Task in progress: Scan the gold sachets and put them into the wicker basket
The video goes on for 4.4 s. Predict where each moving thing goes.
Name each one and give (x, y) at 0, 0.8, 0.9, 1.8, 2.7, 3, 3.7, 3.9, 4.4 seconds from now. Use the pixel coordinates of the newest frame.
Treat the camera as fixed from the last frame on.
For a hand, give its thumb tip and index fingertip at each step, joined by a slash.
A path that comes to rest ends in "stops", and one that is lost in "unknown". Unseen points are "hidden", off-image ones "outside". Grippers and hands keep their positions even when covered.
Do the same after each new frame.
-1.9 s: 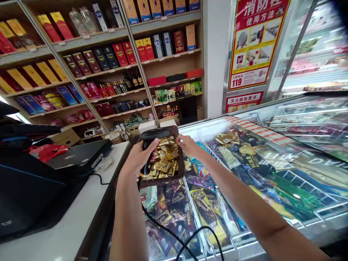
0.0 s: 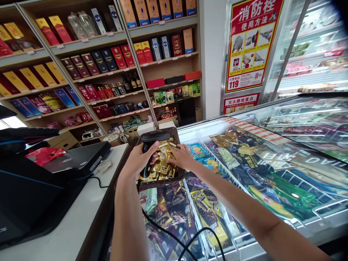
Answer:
black barcode scanner: (151, 144) (155, 143) (156, 143) (151, 143) (150, 143) (154, 144) (145, 143) (143, 143) (146, 144)
gold sachet: (171, 154) (186, 132) (187, 132) (216, 141) hidden hidden hidden hidden hidden
gold sachet: hidden hidden hidden (170, 155) (170, 153) (188, 133) (213, 138) (216, 143) hidden
right hand: (166, 161)/(170, 153) (194, 136)/(192, 132) (195, 136)/(192, 131) (167, 153)/(174, 149) (174, 157)/(170, 151) (198, 139)/(191, 132) (217, 135)/(217, 131) (186, 142)/(186, 142) (171, 156)/(169, 159)

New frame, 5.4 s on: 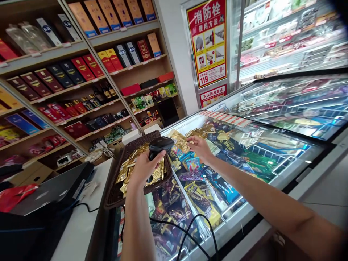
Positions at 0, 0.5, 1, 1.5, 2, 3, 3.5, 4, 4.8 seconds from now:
black barcode scanner: (158, 148) (144, 151) (116, 158) (123, 155) (133, 151) (142, 151) (156, 148) (135, 153) (124, 157)
gold sachet: (180, 141) (195, 138) (188, 144) hidden hidden hidden hidden hidden hidden
gold sachet: hidden hidden (137, 171) (146, 168) (178, 143) (191, 140) (186, 140) (195, 139) (187, 146)
left hand: (166, 152)/(161, 158) (154, 150)/(148, 158) (125, 153)/(125, 160) (135, 152)/(132, 160) (144, 151)/(139, 158) (153, 150)/(148, 159) (164, 152)/(158, 161) (144, 154)/(140, 160) (134, 155)/(133, 164)
right hand: (186, 143)/(187, 142) (200, 142)/(199, 137) (141, 165)/(150, 169) (161, 155)/(168, 156) (183, 146)/(190, 143) (191, 140)/(194, 139) (190, 139)/(193, 137) (196, 141)/(198, 134) (157, 158)/(153, 159)

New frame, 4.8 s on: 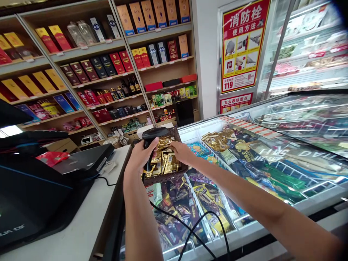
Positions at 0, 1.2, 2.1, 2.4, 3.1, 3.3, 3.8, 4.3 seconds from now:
black barcode scanner: (151, 139) (174, 140) (141, 139) (146, 140) (174, 139) stops
gold sachet: (168, 149) (207, 140) (211, 140) hidden hidden hidden hidden hidden
gold sachet: hidden hidden (156, 159) (161, 157) (204, 139) (205, 138) (206, 138) (212, 139)
left hand: (161, 138)/(156, 148) (183, 144)/(174, 152) (151, 138)/(147, 146) (156, 138)/(151, 147) (182, 146)/(173, 154) stops
right hand: (174, 150)/(170, 149) (208, 144)/(209, 141) (154, 159)/(161, 161) (162, 156)/(165, 158) (207, 143)/(207, 145) (208, 143)/(208, 145) (209, 143)/(208, 143) (213, 142)/(212, 141)

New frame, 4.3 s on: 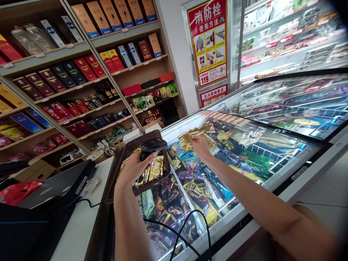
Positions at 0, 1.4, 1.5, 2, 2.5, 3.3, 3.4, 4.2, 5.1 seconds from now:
black barcode scanner: (151, 148) (127, 156) (134, 155) (144, 153) (131, 155) (108, 162) (109, 162) (130, 152) (151, 152)
gold sachet: (186, 141) (169, 152) (173, 150) (174, 146) (195, 140) (179, 148) hidden hidden hidden
gold sachet: hidden hidden hidden hidden hidden (125, 178) (127, 173) (186, 155) (181, 147)
left hand: (158, 153)/(151, 162) (136, 155)/(134, 165) (142, 156)/(139, 165) (153, 159)/(145, 168) (139, 158)/(136, 165) (117, 158)/(119, 165) (118, 158)/(120, 165) (140, 154)/(136, 162) (159, 159)/(151, 168)
right hand: (192, 141)/(191, 140) (174, 157)/(174, 154) (180, 154)/(178, 152) (185, 151)/(185, 153) (200, 146)/(196, 143) (133, 185)/(136, 164) (136, 176)/(137, 160) (185, 150)/(187, 148) (184, 148)/(185, 142)

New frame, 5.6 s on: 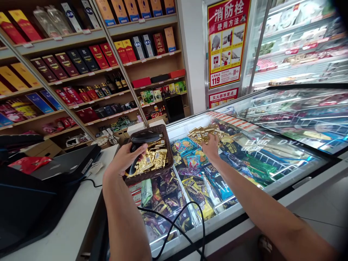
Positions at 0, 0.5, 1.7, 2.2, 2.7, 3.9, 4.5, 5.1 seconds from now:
black barcode scanner: (141, 141) (114, 145) (142, 139) (147, 140) (165, 148) (125, 143) (133, 143) (167, 141)
gold sachet: (202, 135) (190, 140) hidden hidden hidden hidden hidden hidden
gold sachet: hidden (140, 162) (184, 154) (182, 165) hidden (187, 147) hidden hidden
gold sachet: hidden hidden hidden hidden hidden (154, 158) (177, 129) (194, 139)
left hand: (149, 146)/(143, 153) (124, 144)/(124, 150) (153, 143)/(147, 151) (155, 144)/(150, 151) (170, 156)/(162, 161) (136, 142)/(132, 151) (142, 143)/(138, 153) (173, 148)/(164, 153)
right hand: (202, 142)/(206, 134) (143, 165)/(148, 156) (181, 149)/(184, 146) (182, 153)/(182, 154) unknown

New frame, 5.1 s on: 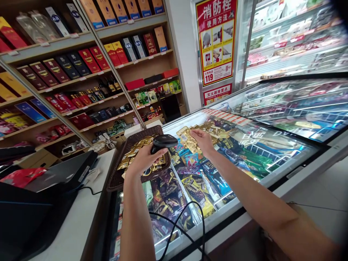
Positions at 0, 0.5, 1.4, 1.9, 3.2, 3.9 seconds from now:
black barcode scanner: (162, 144) (152, 142) (105, 155) (107, 154) (146, 141) (134, 145)
gold sachet: (188, 139) (196, 139) (178, 152) hidden hidden hidden
gold sachet: hidden hidden (136, 153) (139, 151) (175, 140) (193, 144)
left hand: (168, 150)/(160, 156) (161, 146)/(154, 152) (114, 149)/(115, 158) (117, 149)/(117, 158) (156, 144)/(151, 154) (144, 146)/(139, 154)
right hand: (190, 133)/(190, 133) (199, 134)/(200, 131) (134, 159)/(136, 155) (136, 158)/(137, 154) (181, 144)/(183, 135) (197, 140)/(204, 128)

